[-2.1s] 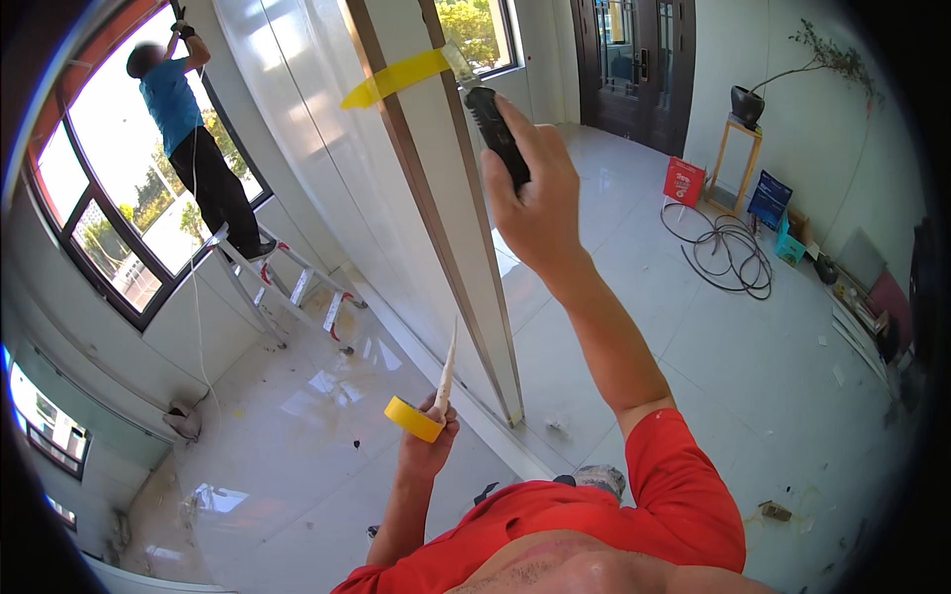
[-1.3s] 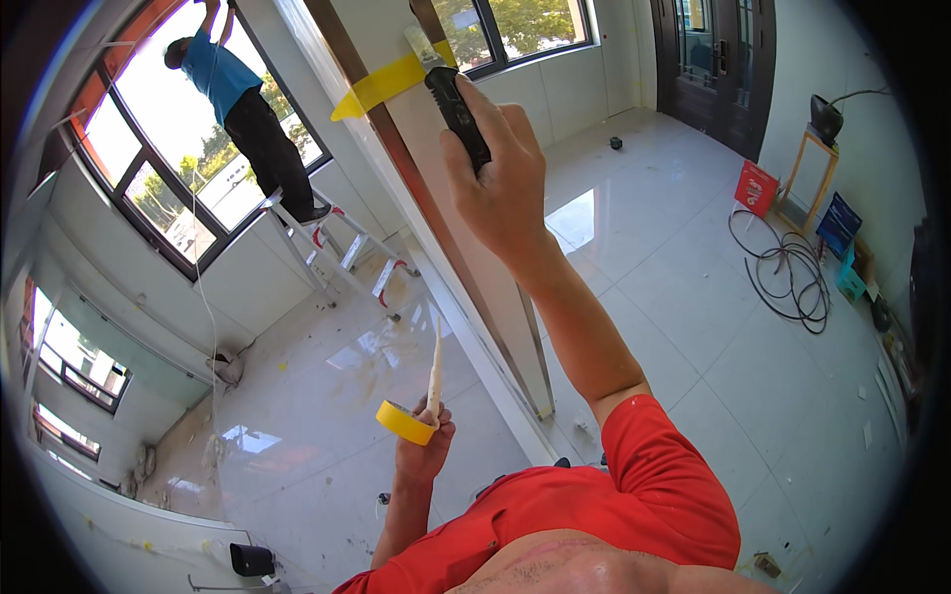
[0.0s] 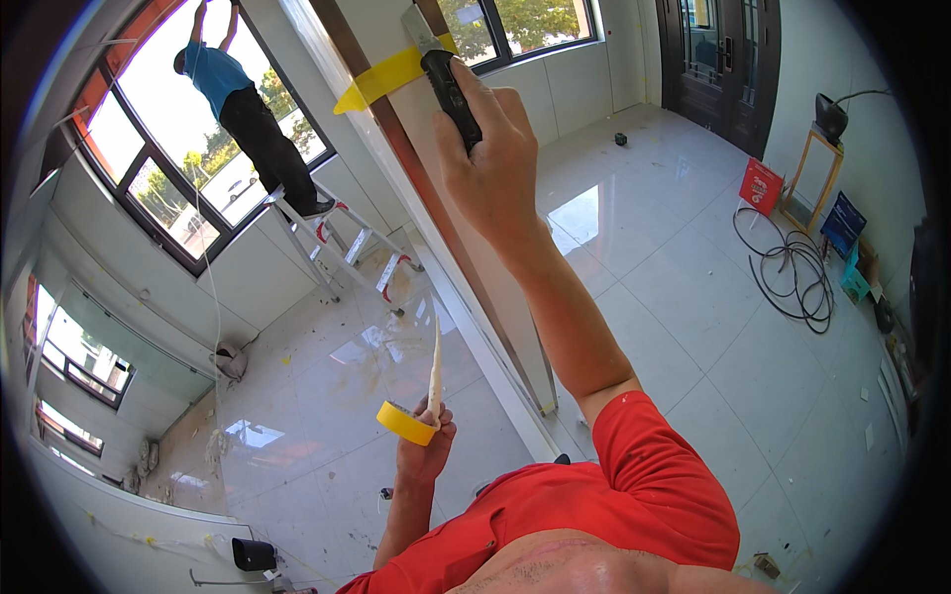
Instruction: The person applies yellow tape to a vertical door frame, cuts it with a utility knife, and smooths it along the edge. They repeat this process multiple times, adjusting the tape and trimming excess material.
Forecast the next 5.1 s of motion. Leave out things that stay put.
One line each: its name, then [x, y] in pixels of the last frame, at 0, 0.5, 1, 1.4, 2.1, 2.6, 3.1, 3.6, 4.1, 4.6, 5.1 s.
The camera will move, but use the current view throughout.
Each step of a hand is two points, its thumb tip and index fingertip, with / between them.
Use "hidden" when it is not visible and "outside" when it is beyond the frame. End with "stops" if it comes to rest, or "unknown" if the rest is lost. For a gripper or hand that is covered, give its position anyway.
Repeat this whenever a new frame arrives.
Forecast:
black utility knife: [443, 79] [441, 75] [463, 13] [635, 153] [552, 347] [560, 346] [546, 348] [539, 353] [556, 369] [521, 162] [489, 101]
yellow tape roll: [406, 423] [406, 424] [405, 426] [415, 411] [462, 364] [448, 371] [441, 376] [438, 379] [435, 380] [406, 388] [389, 405]
long cream sealant-covered stick: [435, 370] [435, 370] [433, 371] [451, 361] [500, 283] [478, 294] [472, 303] [486, 310] [478, 308] [439, 322] [410, 337]
left hand: [430, 411]/[433, 399] [425, 414]/[436, 394] [425, 417]/[433, 397] [438, 401]/[447, 382] [472, 342]/[490, 308] [459, 351]/[474, 317] [455, 359]/[471, 327] [457, 363]/[479, 326] [455, 361]/[479, 334] [432, 371]/[434, 357] [413, 388]/[411, 369]
right hand: [445, 122]/[461, 68] [443, 119]/[456, 65] [444, 60]/[465, 9] [612, 190]/[641, 137] [580, 343]/[540, 349] [582, 348]/[550, 349] [562, 366]/[552, 329] [563, 357]/[535, 348] [578, 368]/[553, 371] [521, 202]/[534, 140] [479, 143]/[498, 112]

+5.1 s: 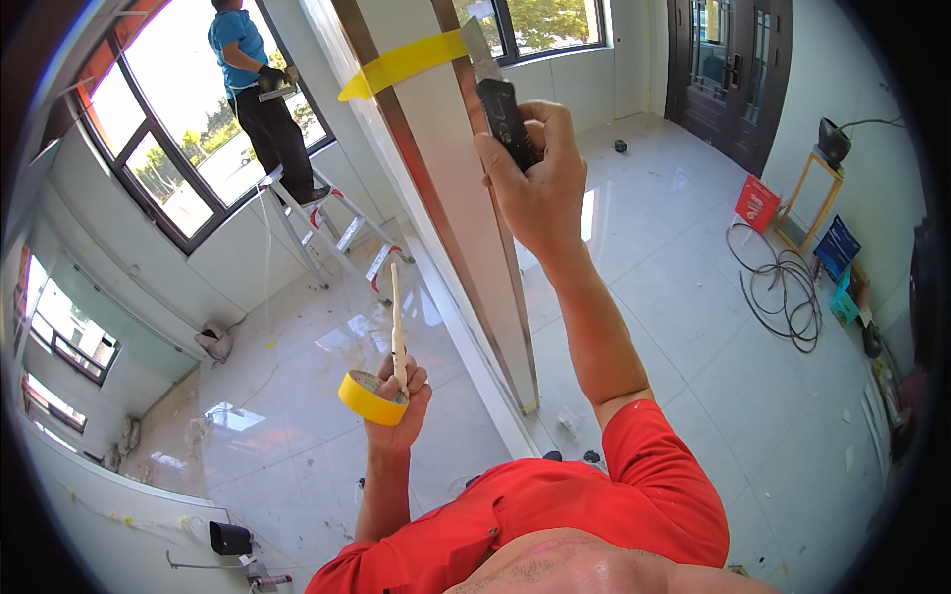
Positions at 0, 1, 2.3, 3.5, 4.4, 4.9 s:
black utility knife: [498, 101] [445, 73] [525, 117] [449, 354] [454, 389] [500, 377]
right hand: [484, 142]/[505, 112] [450, 106]/[461, 58] [530, 120]/[506, 94] [460, 373]/[450, 344] [462, 408]/[452, 376] [492, 389]/[484, 381]

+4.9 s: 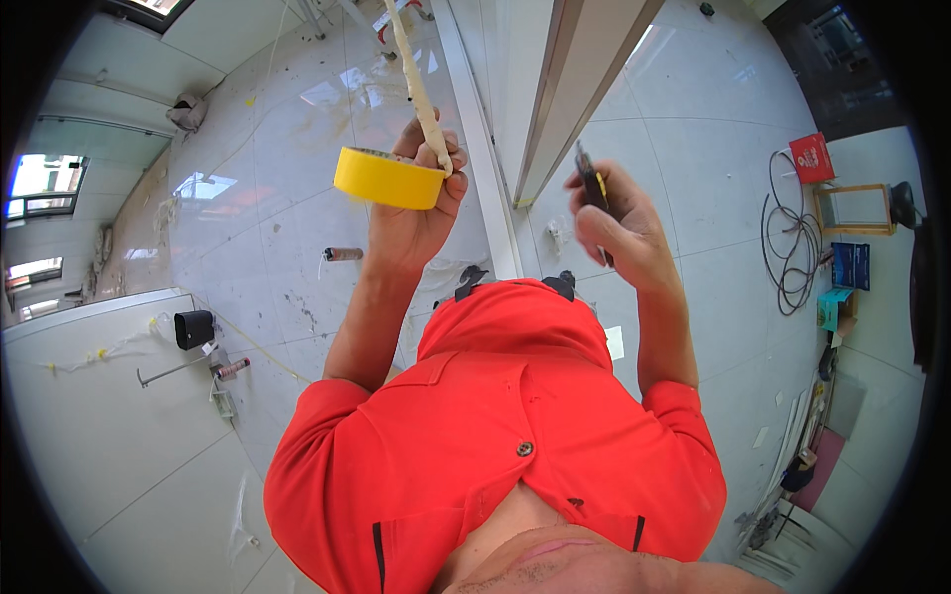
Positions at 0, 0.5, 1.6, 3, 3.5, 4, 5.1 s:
black utility knife: [594, 193] [531, 213] [544, 220] hidden hidden hidden hidden
yellow tape roll: [389, 178] [422, 176] [413, 190] [388, 174] [375, 175] [381, 160] [380, 155]
long cream sealant-covered stick: [418, 86] [453, 94] [429, 100] [399, 78] [380, 84] [395, 71] [395, 72]
left hand: [416, 151]/[431, 108] [447, 149]/[459, 118] [445, 164]/[446, 135] [429, 149]/[418, 124] [414, 152]/[401, 126] [417, 138]/[413, 110] [416, 135]/[413, 113]
right hand: [579, 208]/[563, 187] [554, 217]/[520, 247] [560, 212]/[527, 241] unknown

